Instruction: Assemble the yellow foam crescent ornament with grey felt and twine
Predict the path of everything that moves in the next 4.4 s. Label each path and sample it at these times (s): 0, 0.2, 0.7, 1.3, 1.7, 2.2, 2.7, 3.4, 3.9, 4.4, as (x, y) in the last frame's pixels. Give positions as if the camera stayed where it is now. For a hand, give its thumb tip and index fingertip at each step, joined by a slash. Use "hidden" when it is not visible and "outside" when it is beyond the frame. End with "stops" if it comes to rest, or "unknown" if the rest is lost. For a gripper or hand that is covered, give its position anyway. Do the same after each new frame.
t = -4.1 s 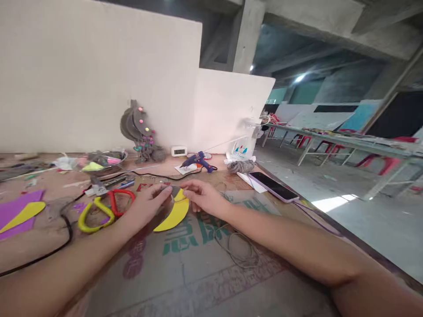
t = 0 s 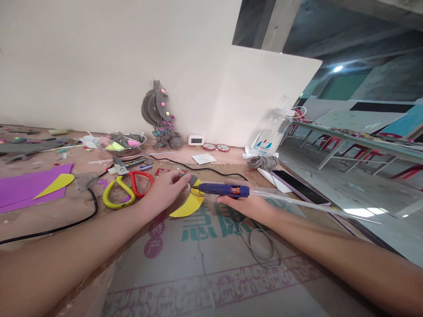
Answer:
blue hot glue gun: (223, 189) (223, 189) (224, 188) (226, 186) (227, 184) (228, 183) (228, 181) (228, 154) (212, 150) (213, 149)
right hand: (216, 198)/(227, 198) (216, 198)/(227, 197) (217, 197)/(224, 196) (217, 193)/(220, 192) (218, 192)/(221, 190) (218, 189)/(223, 190) (219, 186)/(221, 187) (224, 160)/(222, 154) (212, 153)/(216, 156) (224, 158)/(227, 147)

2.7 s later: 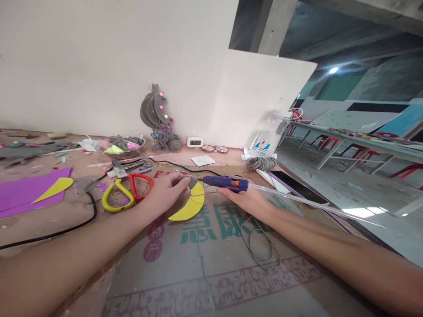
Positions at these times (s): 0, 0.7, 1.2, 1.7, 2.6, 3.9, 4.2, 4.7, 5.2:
yellow foam crescent with grey twine-wrapped tip: (194, 203) (194, 202) (195, 202) (195, 200) (193, 200) (196, 206) (197, 206) (197, 209) (199, 211)
blue hot glue gun: (227, 182) (227, 156) (211, 152) stops
left hand: (189, 178)/(186, 189) (190, 177)/(189, 187) (191, 178)/(187, 189) (189, 175)/(185, 186) (189, 176)/(188, 185) (193, 182)/(190, 193) (193, 182)/(190, 193) (195, 184)/(191, 197) (197, 187)/(192, 198)
right hand: (218, 188)/(220, 189) (222, 162)/(221, 156) (211, 155)/(215, 157) (223, 160)/(225, 149) (208, 203)/(202, 190) (212, 187)/(212, 189) stops

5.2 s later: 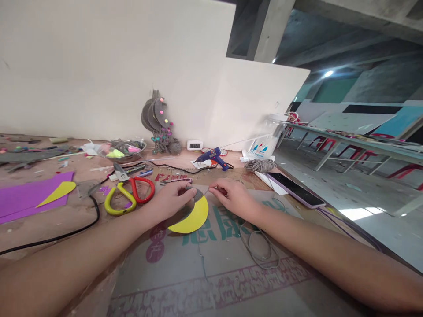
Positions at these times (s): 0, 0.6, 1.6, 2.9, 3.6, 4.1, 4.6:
yellow foam crescent with grey twine-wrapped tip: (199, 213) (199, 217) (199, 204) (203, 214) (203, 207) (202, 207) (198, 211)
left hand: (197, 189)/(192, 200) (198, 192)/(194, 202) (195, 181)/(191, 192) (199, 192)/(196, 201) (198, 186)/(194, 195) (199, 190)/(198, 180) (198, 187)/(199, 189)
right hand: (211, 189)/(211, 192) (211, 190)/(211, 191) (209, 194)/(211, 199) (211, 191)/(209, 194) (215, 183)/(214, 185) (208, 194)/(211, 202) (206, 201)/(211, 208)

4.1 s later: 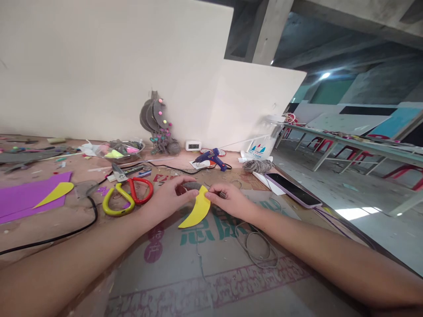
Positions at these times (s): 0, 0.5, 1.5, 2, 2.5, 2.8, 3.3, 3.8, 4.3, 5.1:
left hand: (198, 191)/(196, 181) (196, 188)/(197, 190) (185, 175)/(185, 188) (187, 177)/(189, 187) stops

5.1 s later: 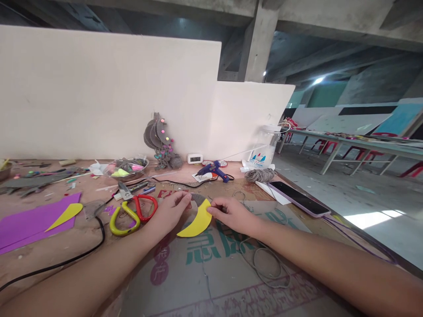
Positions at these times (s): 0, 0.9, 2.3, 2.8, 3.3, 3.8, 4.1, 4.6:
yellow foam crescent with grey twine-wrapped tip: (201, 218) (203, 227) (202, 221) (201, 217) (207, 201) (204, 204) (204, 207) (202, 220)
left hand: (191, 194)/(191, 205) (198, 201)/(195, 208) (194, 197)/(191, 204) (192, 195)/(191, 202) (193, 196)/(188, 208) (195, 198)/(192, 213) (192, 195)/(196, 206) (195, 199)/(192, 205)
right hand: (208, 209)/(213, 216) (210, 209)/(205, 199) (207, 211)/(211, 215) (208, 209)/(213, 213) (214, 203)/(220, 205) (217, 211)/(213, 210) (213, 204)/(214, 203) (210, 203)/(210, 205)

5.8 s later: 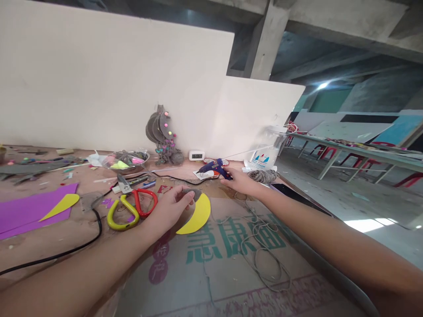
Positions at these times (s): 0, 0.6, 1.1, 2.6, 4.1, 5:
blue hot glue gun: (214, 166) (222, 161) (240, 181) (231, 196) (231, 196) (233, 182)
right hand: (221, 180)/(221, 168) (218, 169)/(223, 172) (230, 189)/(228, 191) (224, 201)/(222, 199) (224, 202)/(223, 200) (229, 189)/(229, 197)

